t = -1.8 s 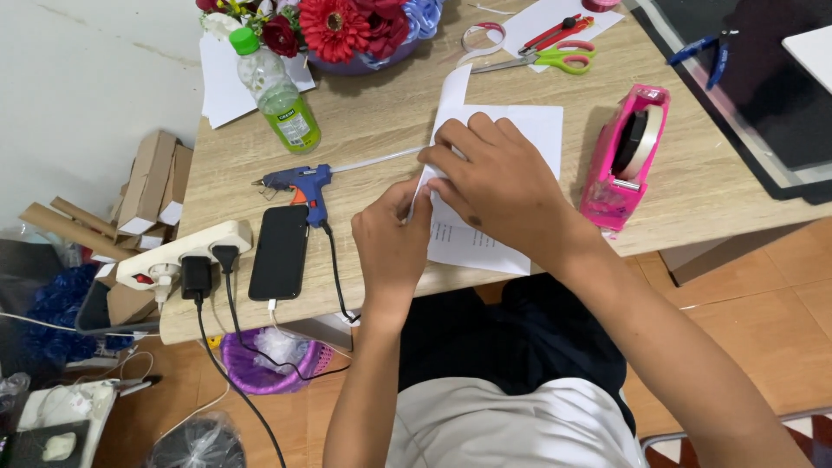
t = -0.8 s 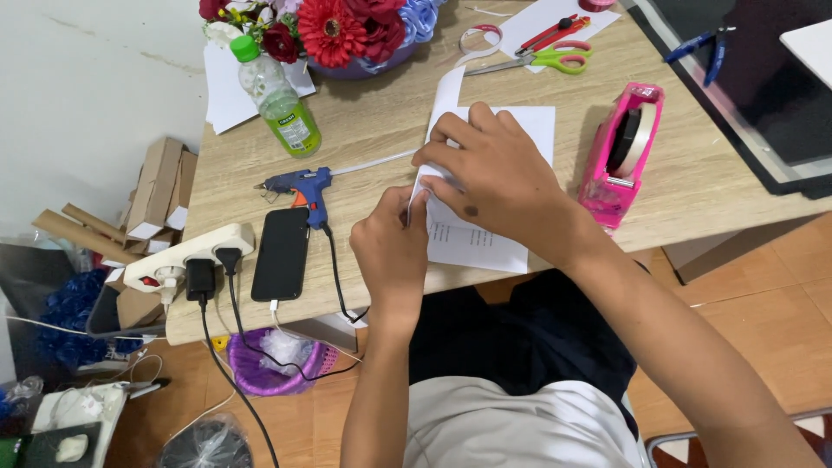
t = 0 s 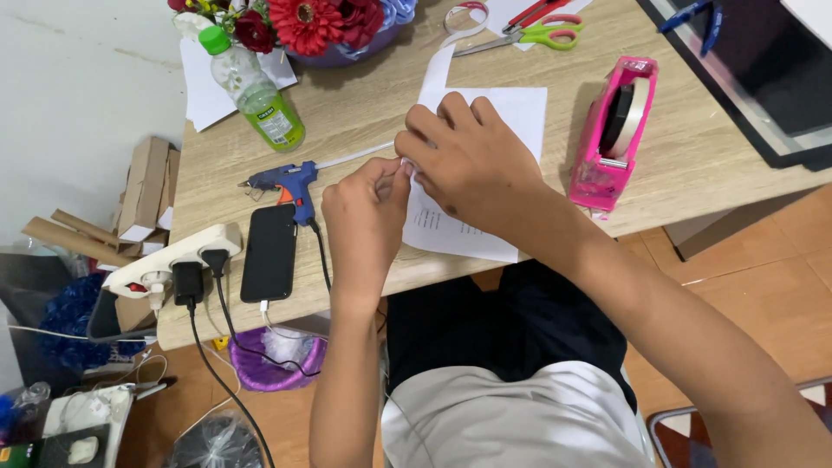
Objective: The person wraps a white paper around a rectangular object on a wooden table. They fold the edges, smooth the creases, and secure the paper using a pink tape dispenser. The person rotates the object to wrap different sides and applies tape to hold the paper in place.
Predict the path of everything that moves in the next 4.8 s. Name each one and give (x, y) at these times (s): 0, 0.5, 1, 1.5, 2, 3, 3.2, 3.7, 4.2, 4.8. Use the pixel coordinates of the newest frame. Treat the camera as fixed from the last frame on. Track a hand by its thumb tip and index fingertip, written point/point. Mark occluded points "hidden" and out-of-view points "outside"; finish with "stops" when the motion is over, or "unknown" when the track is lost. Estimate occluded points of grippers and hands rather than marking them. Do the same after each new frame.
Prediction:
box wrapped in white paper: (474, 156) (474, 156) (479, 153) (479, 153) (481, 149) (484, 146) (486, 145) (483, 131) (489, 127) (492, 122)
left hand: (402, 174)/(409, 170) (403, 179)/(399, 200) (390, 220)/(372, 208) (432, 198)/(430, 209) (445, 183)/(449, 198) (433, 172)/(421, 137) (448, 179)/(425, 126) (480, 170)/(444, 112) (471, 151)/(454, 133) (472, 145)/(461, 120)
right hand: (421, 171)/(417, 151) (423, 175)/(415, 150) (427, 166)/(416, 144) (429, 157)/(415, 142) (440, 161)/(420, 148) (458, 168)/(435, 144) (477, 160)/(440, 148) (484, 169)/(487, 107) (486, 165)/(493, 100) (560, 185)/(656, 156)

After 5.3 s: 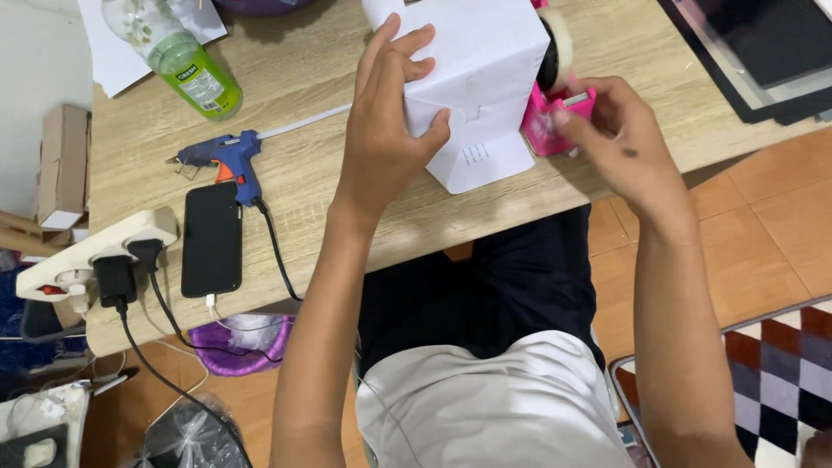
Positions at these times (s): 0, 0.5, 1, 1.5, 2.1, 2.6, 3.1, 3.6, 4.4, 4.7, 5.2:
box wrapped in white paper: (468, 81) (467, 78) (460, 75) (456, 74) (452, 67) (455, 66) (455, 66) (456, 65) (454, 68) stops
pink tape dispenser: (556, 81) (557, 80) (553, 77) (545, 68) stops
right hand: (555, 115)/(561, 88) (591, 68)/(596, 85) (563, 125)/(570, 143) (529, 138)/(524, 144) (422, 112)/(425, 135) (430, 106)/(430, 130) (424, 103)/(440, 130) (446, 118)/(435, 128) (460, 106)/(474, 124) (450, 89)/(444, 58) (442, 106)/(447, 59)

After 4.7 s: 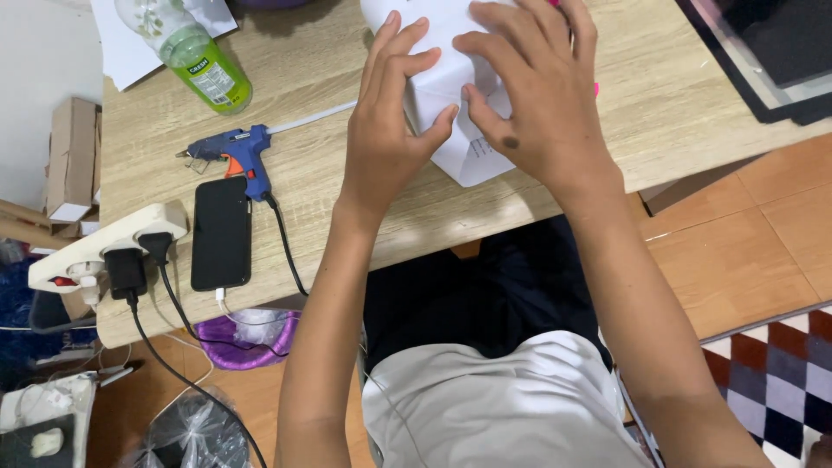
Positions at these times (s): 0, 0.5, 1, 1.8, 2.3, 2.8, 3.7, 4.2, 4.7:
box wrapped in white paper: (471, 65) (473, 65) (474, 64) (462, 49) (462, 49) (462, 49) (460, 57) (454, 48) (454, 48)
pink tape dispenser: (567, 59) (567, 59) (567, 59) (574, 53) (598, 80) (588, 88) (585, 65) stops
left hand: (455, 102)/(439, 62) (460, 99)/(441, 64) (440, 92)/(445, 56) (560, 142)/(588, 77) (592, 106)/(581, 49) (560, 174)/(549, 144) (409, 170)/(364, 89) (430, 172)/(414, 109) (430, 176)/(424, 109)
right hand: (467, 80)/(462, 49) (458, 97)/(465, 50) (463, 95)/(466, 50) (563, 124)/(579, 102) (563, 154)/(580, 142) (564, 154)/(581, 144) (506, 78)/(465, 43) (464, 144)/(460, 131) (449, 160)/(442, 142)

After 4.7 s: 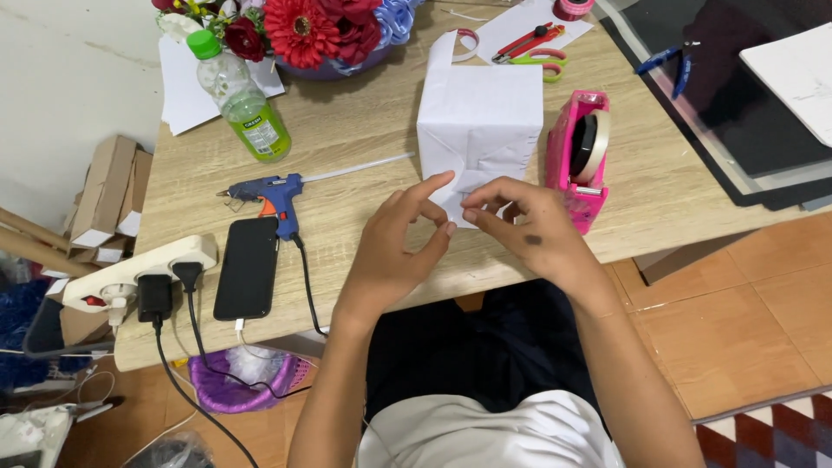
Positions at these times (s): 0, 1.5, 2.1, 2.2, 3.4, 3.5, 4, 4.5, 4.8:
left hand: (451, 231)/(450, 176) (433, 131)/(442, 149) (426, 143)/(422, 164) (429, 135)/(413, 141) (430, 192)/(456, 163) (417, 189)/(441, 166) (425, 205)/(441, 200) (437, 196)/(454, 193) (430, 210)/(451, 201)
right hand: (467, 219)/(462, 204) (452, 106)/(438, 112) (447, 103)/(465, 71) (444, 103)/(463, 73) (461, 156)/(490, 113) (462, 158)/(490, 113) (465, 165)/(489, 111) stops

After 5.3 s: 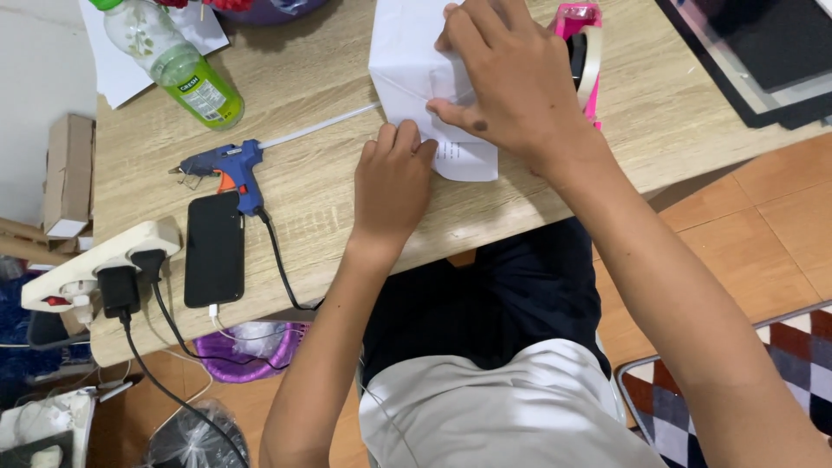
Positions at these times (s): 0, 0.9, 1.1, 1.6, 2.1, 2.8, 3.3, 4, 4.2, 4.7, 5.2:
left hand: (414, 153)/(423, 163) (407, 170)/(436, 142) (416, 170)/(435, 152) (404, 171)/(420, 148) (405, 170)/(419, 148) (390, 171)/(397, 150) (430, 171)/(436, 155) (387, 164)/(398, 148) (388, 166)/(399, 147) (400, 173)/(402, 164) (413, 172)/(416, 172)
right hand: (434, 108)/(457, 47) (454, 101)/(441, 30) (456, 181)/(444, 155) (433, 187)/(441, 156) (432, 190)/(439, 146) (449, 178)/(440, 147) (458, 168)/(441, 148) stops

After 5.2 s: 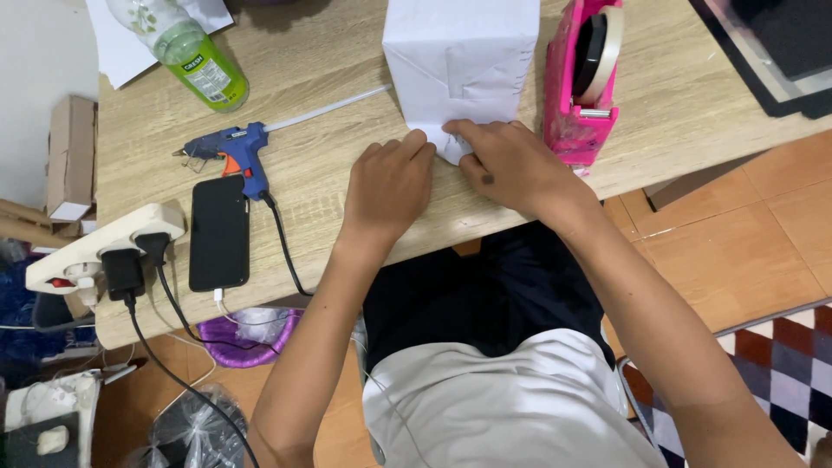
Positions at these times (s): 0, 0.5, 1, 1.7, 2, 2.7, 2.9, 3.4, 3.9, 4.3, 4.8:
box wrapped in white paper: (460, 57) (457, 57) (458, 58) (472, 121) (476, 116) (475, 110) (472, 109) (487, 146) (445, 122) stops
left hand: (420, 160)/(423, 159) (444, 175)/(446, 180) (430, 166)/(435, 168) (448, 211)/(416, 175) (450, 169)/(430, 101) (384, 89)/(347, 73) (414, 100)/(371, 91) (451, 211)/(418, 147) (441, 230)/(370, 111) (442, 228)/(382, 120) (352, 138)/(376, 119)
right hand: (470, 160)/(449, 135) (472, 157)/(448, 134) (472, 161)/(449, 142) (480, 253)/(475, 206) (482, 236)/(469, 198) (590, 72)/(598, 59) (514, 69)/outside (552, 181)/(552, 119) (510, 186)/(524, 167) (469, 193)/(471, 154) (446, 245)/(477, 158)

